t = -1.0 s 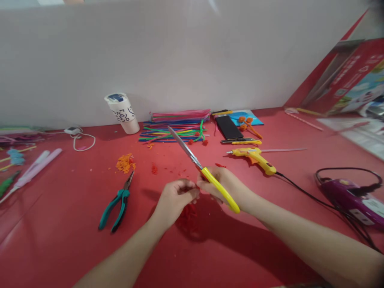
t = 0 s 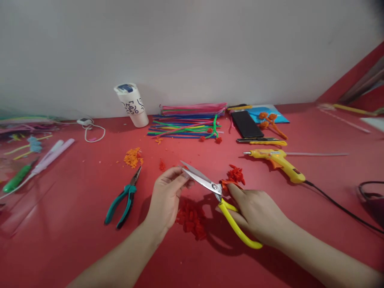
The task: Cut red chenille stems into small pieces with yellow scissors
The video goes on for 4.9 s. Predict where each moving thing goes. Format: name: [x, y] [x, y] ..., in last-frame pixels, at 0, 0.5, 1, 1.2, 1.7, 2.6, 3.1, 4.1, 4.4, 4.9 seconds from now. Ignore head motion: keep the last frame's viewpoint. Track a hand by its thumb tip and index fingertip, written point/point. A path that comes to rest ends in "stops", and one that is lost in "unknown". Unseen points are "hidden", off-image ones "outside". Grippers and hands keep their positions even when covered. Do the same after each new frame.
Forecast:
yellow-handled scissors: [220, 198] [220, 198] [220, 197] [221, 190] [236, 175] [218, 196] [218, 196] [218, 195] [222, 186] [232, 177]
small red chenille piece: [183, 167] [182, 166] [183, 165] [191, 170] [219, 200] [181, 167] [181, 166] [180, 165] [189, 169] [221, 201]
left hand: [188, 174]/[188, 173] [188, 173]/[187, 173] [188, 173]/[188, 171] [192, 176]/[192, 176] [219, 203]/[220, 205] [186, 174]/[186, 174] [186, 172]/[187, 174] [184, 171]/[184, 173] [191, 174]/[191, 175] [224, 204]/[224, 205]
right hand: [221, 205]/[230, 199] [221, 205]/[231, 201] [222, 204]/[232, 201] [218, 198]/[231, 202] [219, 194]/[221, 196] [218, 204]/[232, 199] [220, 204]/[229, 197] [220, 203]/[233, 201] [218, 195]/[233, 201] [220, 194]/[224, 199]

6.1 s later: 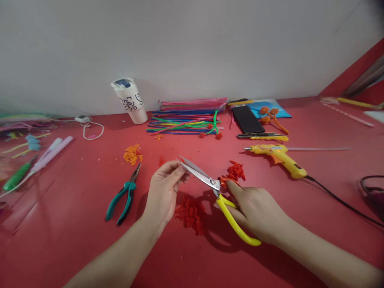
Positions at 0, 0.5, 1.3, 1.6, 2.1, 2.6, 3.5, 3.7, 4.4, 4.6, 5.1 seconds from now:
yellow-handled scissors: [218, 193] [217, 193] [221, 186] [236, 171] [232, 179] [240, 159] [234, 166] [234, 168] [232, 187] [230, 184] [221, 192]
small red chenille piece: [181, 161] [179, 160] [186, 164] [210, 185] [219, 193] hidden hidden hidden hidden hidden hidden
small red chenille piece: hidden hidden hidden hidden hidden hidden hidden [205, 192] [221, 196] [202, 176] [184, 164]
left hand: [185, 169]/[185, 166] [185, 168]/[185, 167] [188, 169]/[188, 171] [212, 191]/[210, 191] [224, 202]/[222, 204] [188, 169]/[182, 184] [198, 202]/[204, 204] [206, 197]/[205, 198] [222, 203]/[219, 203] [205, 181]/[202, 179] [187, 169]/[187, 169]
right hand: [221, 201]/[230, 197] [217, 202]/[229, 197] [220, 192]/[231, 194] [219, 186]/[221, 188] [223, 196]/[223, 198] [244, 167]/[250, 173] [238, 174]/[246, 175] [236, 177]/[246, 180] [223, 199]/[234, 201] [225, 196]/[239, 195] [222, 200]/[231, 191]

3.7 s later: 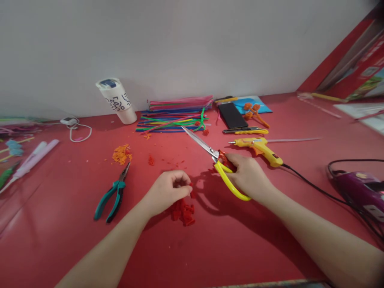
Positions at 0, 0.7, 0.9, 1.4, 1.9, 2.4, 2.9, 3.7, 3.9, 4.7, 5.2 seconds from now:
yellow-handled scissors: [217, 161] [213, 178] [213, 176] [206, 184] [205, 184] [205, 184] [204, 183] [217, 164] [214, 167] [203, 184] [203, 184]
small red chenille piece: [190, 185] [203, 187] [186, 169] [168, 159] [167, 158] [165, 156] [165, 155] [202, 187] [202, 185] [164, 157] [164, 156]
left hand: [191, 189]/[190, 191] [205, 193]/[202, 193] [188, 174]/[186, 173] [171, 164]/[171, 163] [171, 163]/[171, 163] [170, 163]/[169, 164] [170, 163]/[170, 163] [202, 189]/[203, 192] [204, 191]/[202, 191] [169, 163]/[168, 162] [169, 162]/[168, 162]
right hand: [219, 170]/[228, 171] [205, 189]/[215, 190] [208, 187]/[221, 185] [206, 191]/[216, 183] [206, 192]/[215, 183] [206, 191]/[216, 184] [206, 188]/[218, 187] [202, 182]/[204, 183] [203, 183]/[206, 186] [204, 191]/[213, 183] [203, 191]/[213, 184]

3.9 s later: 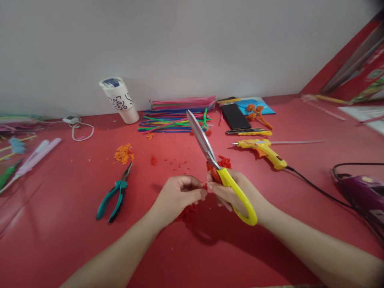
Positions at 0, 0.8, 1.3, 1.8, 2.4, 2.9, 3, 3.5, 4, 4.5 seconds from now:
yellow-handled scissors: [218, 168] [206, 185] [206, 185] [206, 184] [225, 163] [220, 167] [219, 168] [209, 180] [206, 184] [207, 184]
small red chenille piece: [205, 186] [168, 158] [167, 157] [168, 155] [205, 185] [206, 188] [206, 186] [182, 164] [168, 158] [167, 157]
left hand: [207, 193]/[206, 192] [172, 164]/[172, 162] [172, 163]/[172, 162] [172, 162]/[172, 162] [205, 188]/[205, 191] [206, 188]/[207, 192] [208, 189]/[206, 189] [184, 169]/[182, 169] [173, 163]/[173, 164] [173, 163]/[173, 164]
right hand: [207, 184]/[210, 187] [207, 192]/[216, 184] [206, 192]/[216, 185] [207, 191]/[218, 188] [206, 179]/[206, 180] [206, 184]/[210, 186] [208, 186]/[213, 188] [206, 191]/[216, 185] stops

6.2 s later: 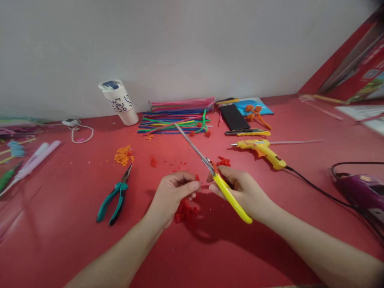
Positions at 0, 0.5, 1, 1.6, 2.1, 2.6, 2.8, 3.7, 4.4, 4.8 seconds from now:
yellow-handled scissors: [215, 174] [207, 185] [206, 186] [205, 186] [205, 185] [206, 184] [211, 177] [204, 164] [219, 153] [211, 159]
small red chenille piece: [197, 178] [171, 160] [168, 158] [166, 158] [165, 156] [167, 156] [173, 160] [198, 175] [196, 178] [198, 181]
left hand: [201, 184]/[198, 184] [174, 165]/[174, 165] [172, 165]/[174, 164] [171, 165]/[173, 164] [171, 164]/[173, 164] [171, 164]/[172, 164] [175, 165]/[175, 166] [197, 179]/[200, 187] [197, 183]/[195, 186] [199, 186]/[196, 189]
right hand: [207, 187]/[218, 188] [207, 192]/[218, 188] [207, 192]/[217, 188] [204, 193]/[216, 187] [205, 193]/[216, 188] [208, 190]/[220, 190] [210, 185]/[221, 188] [199, 183]/[201, 186] [205, 172]/[207, 179] [200, 181]/[203, 184]

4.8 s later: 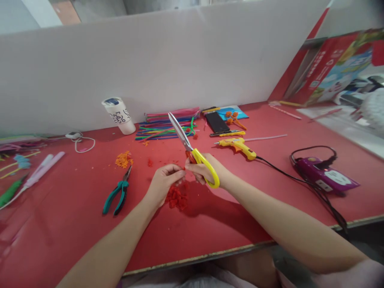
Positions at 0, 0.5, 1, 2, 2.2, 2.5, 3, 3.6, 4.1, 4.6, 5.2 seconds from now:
yellow-handled scissors: [193, 150] [209, 143] [207, 138] [191, 158] [189, 162] [195, 156] [190, 159] [189, 158] [192, 158] [201, 173] [201, 174]
small red chenille piece: hidden hidden hidden hidden hidden hidden [188, 168] [186, 167] [185, 164] [170, 153] [168, 151]
left hand: [186, 171]/[184, 175] [176, 165]/[176, 167] [182, 180]/[187, 181] [184, 173]/[185, 173] [186, 176]/[187, 177] [184, 180]/[182, 186] [188, 172]/[190, 172] [184, 168]/[186, 169] [186, 166]/[185, 167] [173, 157]/[172, 158] [171, 155]/[171, 155]
right hand: [186, 167]/[189, 170] [214, 156]/[220, 156] [204, 152]/[211, 155] [191, 172]/[194, 172] [192, 174]/[196, 173] [193, 169]/[196, 170] [191, 169]/[193, 170] [189, 168]/[193, 168] [190, 167]/[196, 167] [201, 176]/[209, 174] [201, 176]/[205, 171]

